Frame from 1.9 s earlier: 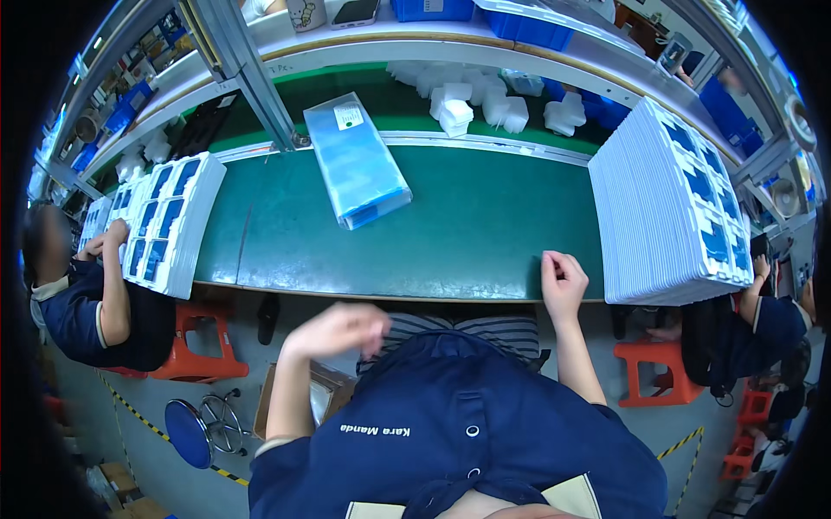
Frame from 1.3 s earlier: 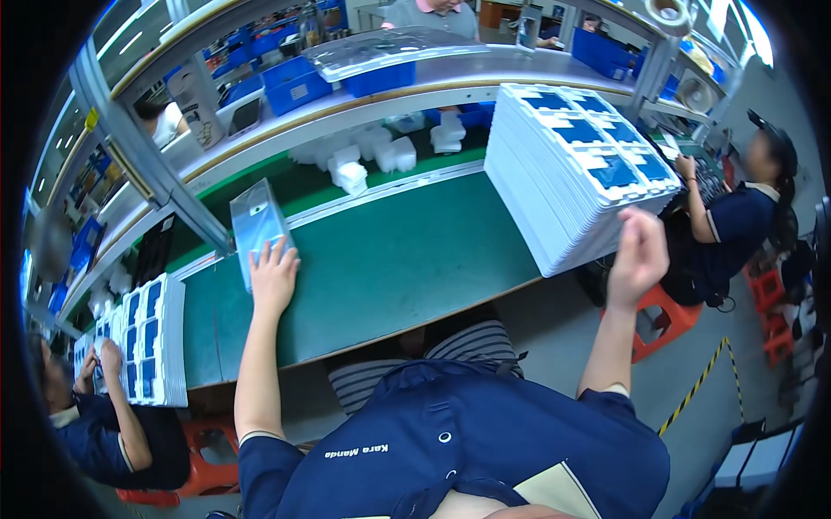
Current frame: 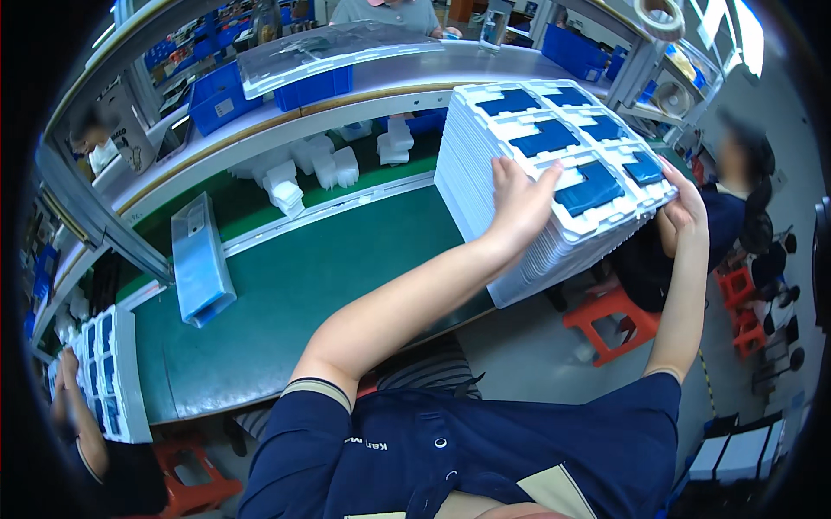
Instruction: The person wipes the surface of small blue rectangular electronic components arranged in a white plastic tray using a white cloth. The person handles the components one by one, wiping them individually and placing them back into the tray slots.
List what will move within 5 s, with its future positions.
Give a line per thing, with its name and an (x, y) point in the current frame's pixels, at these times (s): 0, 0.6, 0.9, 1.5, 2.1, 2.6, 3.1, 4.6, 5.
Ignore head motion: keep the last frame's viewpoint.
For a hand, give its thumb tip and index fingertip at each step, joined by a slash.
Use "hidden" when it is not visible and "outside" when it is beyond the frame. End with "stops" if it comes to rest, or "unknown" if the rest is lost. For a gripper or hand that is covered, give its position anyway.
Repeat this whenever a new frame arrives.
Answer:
white six-slot plastic tray: (575, 135) (361, 261) (343, 295) (364, 286) (321, 279) stops
bundle of white foam sheets: (287, 196) (287, 196) (287, 196) (287, 196) (320, 281) (322, 319) (320, 321) (322, 313) (309, 291)
dark blue L-shaped component: (590, 189) (355, 379) (338, 364) (365, 356) (315, 330) stops
dark blue L-shaped component: (547, 139) (319, 275) (318, 308) (343, 307) hidden hidden (315, 288) stops
dark blue L-shaped component: (509, 103) (283, 194) (297, 263) (320, 258) (296, 244) stops
dark blue L-shaped component: (567, 97) (374, 154) (347, 234) (368, 225) (333, 227) stops
dark blue L-shaped component: (604, 128) (429, 216) (383, 272) (404, 267) (391, 259) (379, 252) stops
dark blue L-shaped component: (643, 170) (471, 315) (407, 324) (430, 315) (365, 288) stops
left hand: (549, 169)/(504, 153) (309, 394)/(253, 317) (314, 363)/(272, 335) (308, 207)/(266, 185) (287, 289)/(303, 263) (320, 322)/(309, 291) (317, 318)/(316, 297) (329, 306)/(316, 278) (269, 276)/(273, 266)
right hand: (663, 166)/(652, 154) (537, 287)/(537, 242) (445, 309)/(447, 283) (457, 303)/(462, 281) (341, 291)/(333, 234) (345, 330)/(321, 284) (349, 320)/(329, 291) (331, 309)/(334, 284) (316, 286)/(311, 275)

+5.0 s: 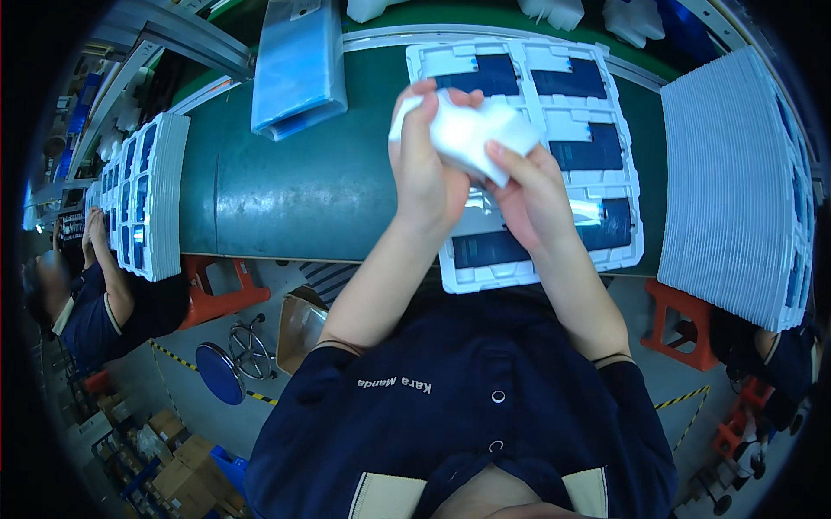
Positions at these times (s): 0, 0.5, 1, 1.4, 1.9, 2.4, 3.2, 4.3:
bundle of white foam sheets: (467, 134) (448, 146) (440, 196) (445, 233) (430, 273) (452, 321) (436, 285) (415, 246)
dark blue L-shaped component: (492, 248) (492, 248) (492, 248) (491, 214) hidden hidden (496, 285) (499, 232)
dark blue L-shaped component: (482, 79) (482, 79) (482, 79) (482, 79) (482, 79) (482, 79) (482, 79) (451, 78)
dark blue L-shaped component: (570, 80) (570, 80) (570, 80) (570, 80) (570, 80) (570, 80) (570, 80) (546, 75)
dark blue L-shaped component: (587, 152) (587, 152) (587, 152) (587, 152) (587, 152) (587, 152) (587, 152) (572, 143)
dark blue L-shaped component: (602, 230) (602, 230) (602, 230) (602, 230) (602, 230) (602, 230) (602, 230) (592, 214)
thin white foam sheet: hidden hidden (510, 189) (528, 172) (534, 180) (485, 210) (473, 213) hidden
left hand: (427, 98)/(434, 84) (427, 117)/(429, 101) (415, 167)/(415, 143) (452, 244)/(441, 208) (436, 279)/(430, 263) (458, 319)/(451, 309) (455, 296)/(448, 284) (403, 208)/(413, 175)
right hand: (497, 141)/(485, 117) (492, 148)/(474, 144) (524, 178)/(519, 161) (556, 186)/(555, 167) (550, 188)/(550, 171) (509, 212)/(513, 198) (514, 314)/(521, 272) (500, 245)/(496, 182)

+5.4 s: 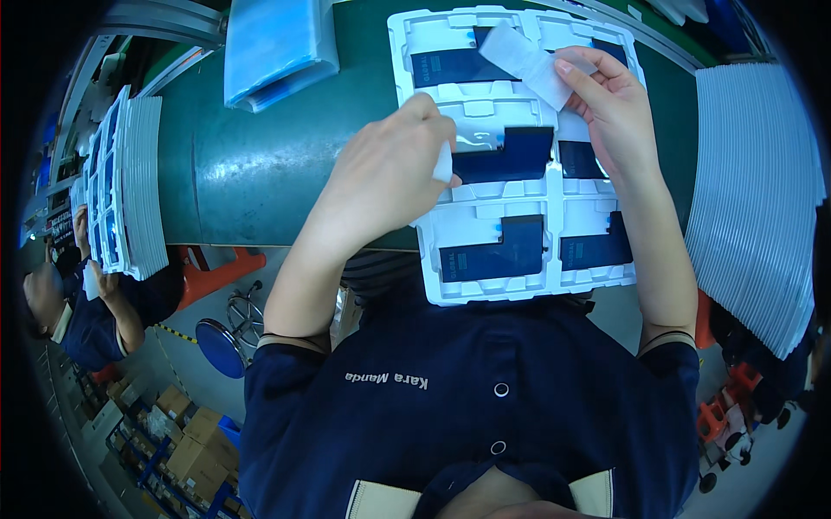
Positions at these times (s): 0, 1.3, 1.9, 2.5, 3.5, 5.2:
bundle of white foam sheets: (443, 162) (409, 216) (319, 183) (402, 177) (444, 78) (387, 75)
dark blue L-shaped component: (503, 161) (479, 202) (479, 164) (499, 171) (489, 174) (489, 174)
dark blue L-shaped component: (457, 65) (457, 65) (457, 65) (457, 65) (498, 78) (484, 61)
thin white foam sheet: (527, 65) (475, 153) hidden hidden hidden hidden
left hand: (448, 167)/(438, 145) (453, 201)/(441, 190) (304, 133)/(314, 100) (399, 142)/(407, 87) (445, 91)/(435, 57) (434, 36)/(437, 35)
right hand: (560, 67)/(552, 56) (533, 221)/(509, 177) (516, 184)/(491, 154) (511, 194)/(503, 145) (567, 22)/(563, 11) (515, 103)/(491, 48)

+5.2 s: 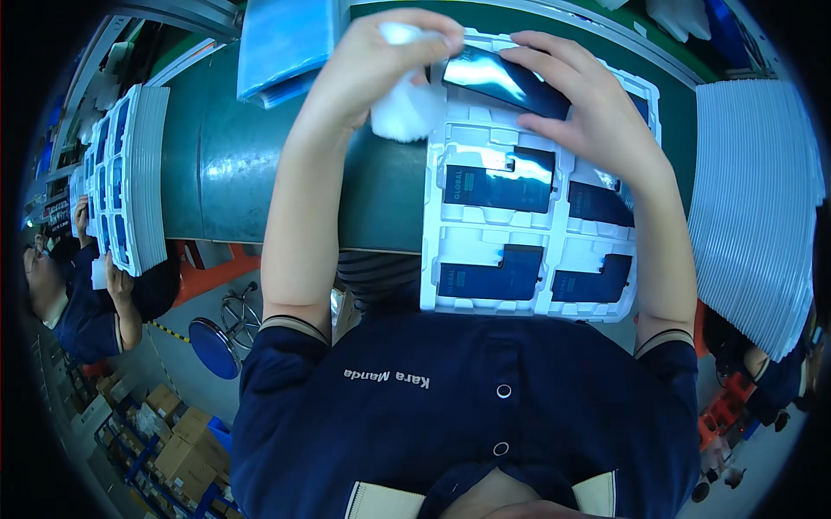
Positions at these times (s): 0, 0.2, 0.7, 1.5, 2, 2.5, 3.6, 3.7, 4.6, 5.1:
white six-slot plastic tray: (561, 184) (561, 184) (561, 184) (539, 188) stops
bundle of white foam sheets: (405, 88) (368, 63) (389, 74) (524, 78) (551, 81) (558, 110) (523, 133) (525, 132) (532, 133) (534, 104)
dark blue L-shaped component: (503, 82) (502, 92) (505, 94) (499, 98) stops
dark blue L-shaped component: (636, 109) (636, 109) (636, 109) (636, 109) (636, 109) (607, 113) (587, 178) (591, 177) (596, 179) (604, 151)
thin white foam sheet: hidden hidden hidden (561, 73) (614, 73) (621, 74) (578, 99) (576, 99) (575, 97) (597, 102)
left hand: (454, 53)/(455, 52) (394, 0)/outside (416, 8)/(416, 7) (540, 39)/(529, 21) (555, 28)/(548, 6) (552, 121)/(546, 90) (532, 162)/(526, 144) (535, 162)/(531, 143) (545, 164)/(541, 149) (562, 136)/(553, 125)
right hand: (526, 122)/(507, 68) (520, 117)/(502, 79) (514, 111)/(506, 75) (594, 80)/(574, 68) (652, 98)/(651, 84) (654, 88)/(652, 78) (607, 104)/(608, 86) (607, 105)/(608, 85) (604, 102)/(601, 82) (633, 125)/(651, 89)

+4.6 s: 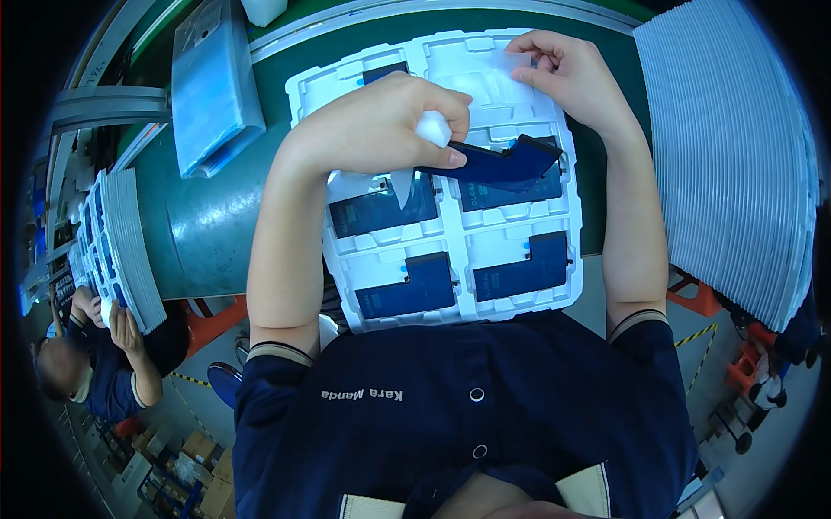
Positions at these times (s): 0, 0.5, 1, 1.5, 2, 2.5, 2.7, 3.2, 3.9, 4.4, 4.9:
bundle of white foam sheets: (428, 134) (421, 104) (364, 76) (365, 73) (443, 209) (445, 205) (474, 211) (467, 230) (457, 260) (418, 220) (420, 248)
dark blue L-shaped component: (503, 162) (503, 129) (505, 78) (489, 85) (489, 96) stops
dark blue L-shaped component: (513, 189) (513, 189) (513, 189) (513, 189) (513, 189) (513, 189) (513, 181) (517, 216) (520, 271) (521, 188) (508, 194)
thin white foam sheet: hidden hidden hidden hidden (498, 197) (533, 123) (552, 122) (506, 168) (504, 192) hidden hidden
left hand: (451, 161)/(442, 146) (460, 126)/(450, 117) (389, 4)/(394, 7) outside (451, 165)/(456, 135) (468, 204)/(460, 163) (473, 217)/(459, 179) (451, 305)/(466, 298) (471, 275)/(467, 257) (466, 201)/(469, 170) (435, 215)/(443, 154)
right hand: (518, 73)/(510, 52) (536, 88)/(542, 40) (534, 97)/(509, 47) (517, 96)/(504, 66) (500, 191)/(493, 172) (577, 143)/(573, 127) (591, 130)/(588, 118) (540, 162)/(539, 142) (554, 237)/(552, 192) (541, 212)/(535, 154) (537, 216)/(542, 164)

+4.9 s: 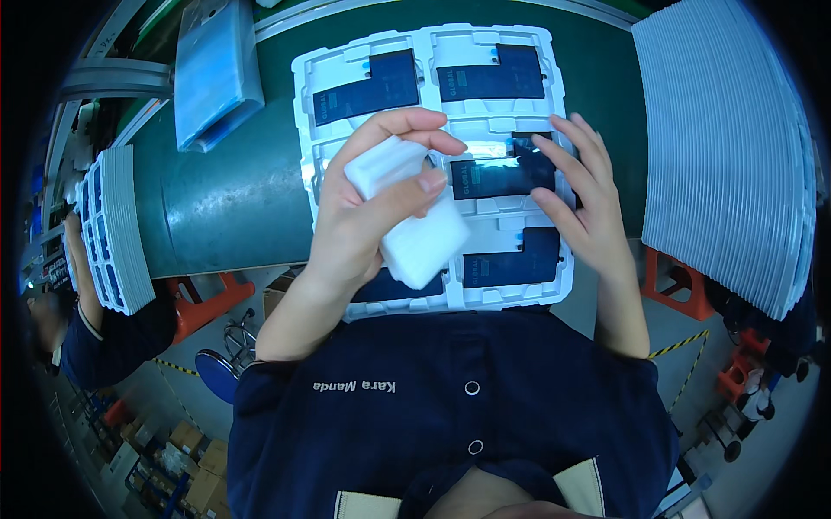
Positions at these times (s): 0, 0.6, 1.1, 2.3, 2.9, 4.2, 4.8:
bundle of white foam sheets: (413, 214) (449, 209) (436, 246) (454, 327) (447, 298) hidden hidden
dark blue L-shaped component: (504, 174) (502, 134) stops
dark blue L-shaped component: (513, 263) (513, 263) (513, 263) (519, 324) (503, 297) (510, 213) (514, 206)
thin white foam sheet: hidden hidden (498, 193) (495, 225) (497, 220) hidden hidden
left hand: (429, 180)/(440, 124) (451, 160)/(445, 142) (440, 205)/(435, 175) (462, 324)/(457, 316) (450, 299)/(444, 290) (432, 272)/(478, 238) (431, 266)/(476, 228)
right hand: (532, 198)/(539, 146) (521, 208)/(513, 159) (547, 205)/(542, 187) (530, 232)/(527, 210) (550, 231)/(555, 181) (610, 285)/(642, 237) (796, 396)/(797, 334)

